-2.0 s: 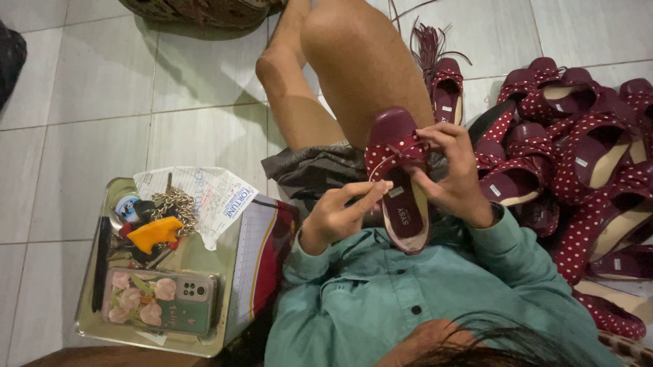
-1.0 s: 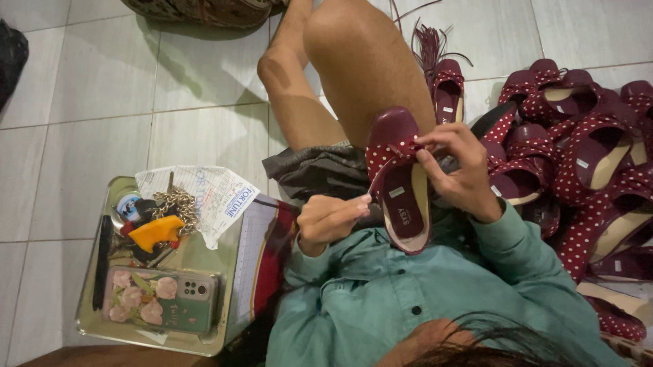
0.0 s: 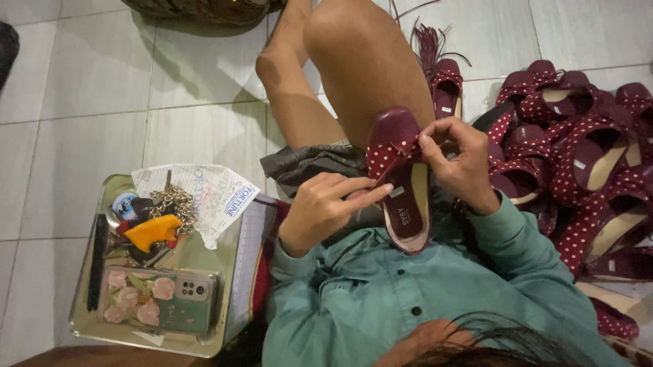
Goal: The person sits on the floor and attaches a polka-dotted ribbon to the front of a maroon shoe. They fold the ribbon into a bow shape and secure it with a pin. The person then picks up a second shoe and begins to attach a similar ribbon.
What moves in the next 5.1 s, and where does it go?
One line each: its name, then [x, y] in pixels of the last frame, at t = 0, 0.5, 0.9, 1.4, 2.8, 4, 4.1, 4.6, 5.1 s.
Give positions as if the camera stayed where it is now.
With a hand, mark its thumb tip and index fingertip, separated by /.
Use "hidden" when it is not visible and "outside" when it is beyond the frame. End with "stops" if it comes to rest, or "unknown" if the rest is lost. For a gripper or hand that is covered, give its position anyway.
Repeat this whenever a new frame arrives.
left hand: [358, 201]/[386, 188] [369, 176]/[390, 168] [394, 205]/[402, 195] [367, 184]/[384, 173] [382, 169]/[376, 172] [393, 166]/[391, 161] [393, 163]/[391, 158] [402, 162]/[393, 155] [379, 153]/[390, 139]
right hand: [422, 136]/[425, 136] [424, 134]/[426, 135] [421, 138]/[424, 136] [419, 139]/[423, 136] [419, 137]/[424, 134] [420, 142]/[419, 138] [424, 144]/[419, 138] [424, 156]/[423, 144] [420, 146]/[423, 135]

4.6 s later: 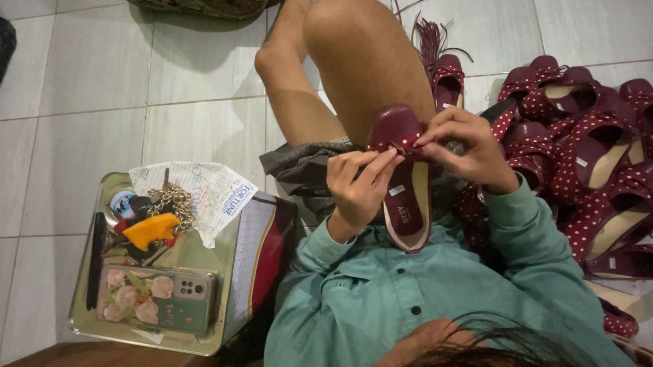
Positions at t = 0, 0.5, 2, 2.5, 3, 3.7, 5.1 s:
left hand: [401, 158]/[391, 152] [378, 150]/[389, 135] [387, 161]/[394, 144] [393, 165]/[383, 139] [382, 152]/[390, 133] [379, 155]/[397, 135] [383, 143]/[373, 142]
right hand: [423, 152]/[422, 140] [419, 142]/[422, 132] [419, 152]/[425, 140] [421, 159]/[425, 147] [421, 154]/[424, 142] [412, 159]/[419, 150] [417, 161]/[424, 158]

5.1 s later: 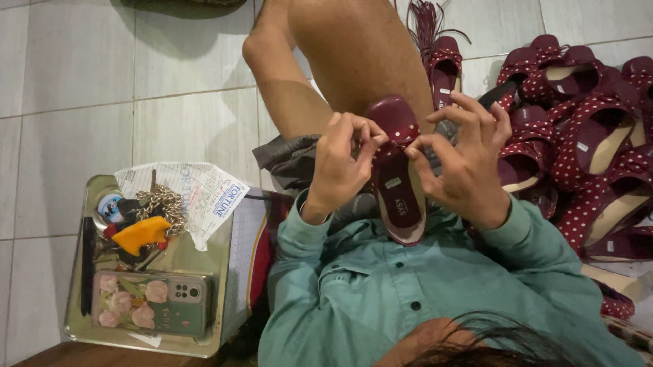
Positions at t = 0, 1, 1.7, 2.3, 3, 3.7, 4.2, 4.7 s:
left hand: [377, 134]/[367, 133] [385, 142]/[386, 132] [388, 136]/[374, 141] [396, 142]/[379, 136] [391, 131]/[375, 131] [379, 153]/[364, 139] [393, 154]/[376, 136] [392, 157]/[375, 137]
right hand: [413, 152]/[421, 149] [411, 149]/[418, 146] [408, 148]/[417, 148] [407, 149]/[415, 147] [409, 151]/[417, 150] [417, 142]/[416, 130] [419, 132]/[420, 124] [421, 121]/[424, 116]

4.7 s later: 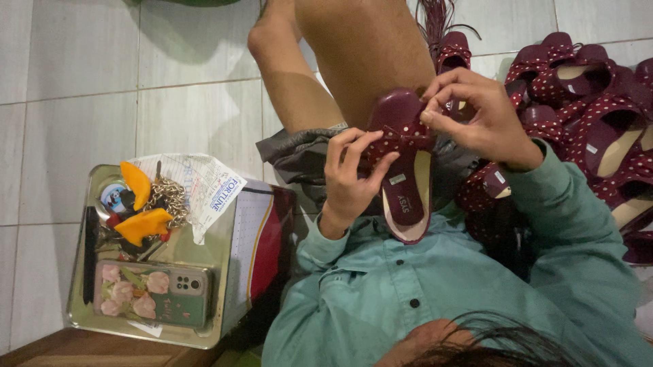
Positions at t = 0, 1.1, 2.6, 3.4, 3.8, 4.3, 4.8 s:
left hand: [395, 155]/[378, 134] [377, 143]/[370, 140] [390, 163]/[372, 138] [399, 146]/[396, 130] [380, 151]/[375, 135] [373, 143]/[371, 132] [379, 151]/[374, 141]
right hand: [425, 118]/[427, 113] [403, 145]/[405, 132] [421, 145]/[425, 130] [427, 130]/[436, 129] [438, 134]/[439, 123] [435, 136]/[437, 128] [429, 137]/[431, 130]

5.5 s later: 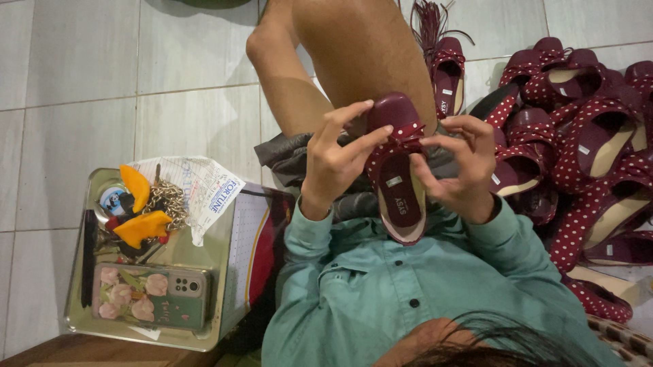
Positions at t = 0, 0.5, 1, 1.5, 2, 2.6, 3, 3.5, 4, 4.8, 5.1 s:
maroon polka-dot flat shoe: [398, 168] [397, 171] [395, 172] [394, 170] [398, 163] [400, 163] [439, 117] [503, 40] [525, 45] hidden hidden
thin maroon ribbon cord: [401, 142] [396, 142] [395, 146] [391, 145] [396, 136] [400, 135] [440, 89] hidden hidden hidden hidden
left hand: [375, 140]/[386, 129] [379, 155]/[372, 138] [382, 162]/[374, 144] [379, 164]/[365, 142] [388, 170]/[364, 137] [385, 165]/[370, 140] [407, 156]/[395, 118] [335, 15]/[342, 20] outside outside outside
right hand: [416, 153]/[430, 138] [412, 153]/[429, 138] [410, 155]/[427, 137] [406, 160]/[423, 123] [418, 160]/[429, 117] [414, 168]/[426, 116] [468, 117]/[468, 64] [523, 29]/[531, 11] outside outside outside

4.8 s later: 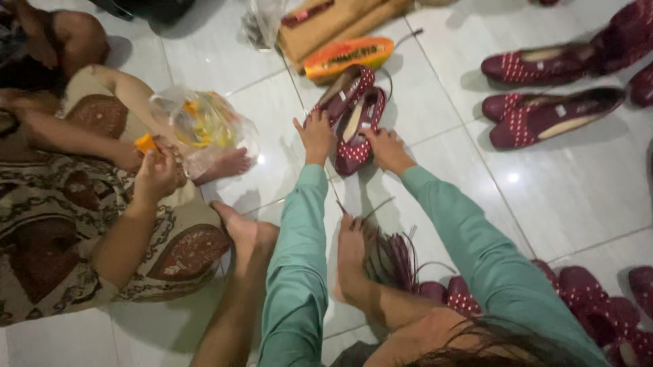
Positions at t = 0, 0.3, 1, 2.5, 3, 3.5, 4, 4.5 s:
maroon polka-dot flat shoe: [341, 96] [319, 110] [309, 101] [263, 248] outside outside outside outside
nested pair of maroon polka-dot shoes: [360, 131] [354, 121] [355, 100] [347, 252] outside outside outside outside
left hand: [332, 131]/[323, 105] [319, 142]/[307, 127] [321, 136]/[312, 131] [277, 313]/[267, 314] outside outside outside outside
right hand: [372, 153]/[358, 127] [366, 140]/[362, 118] [364, 112]/[366, 84] [375, 245]/[378, 237] outside outside outside outside

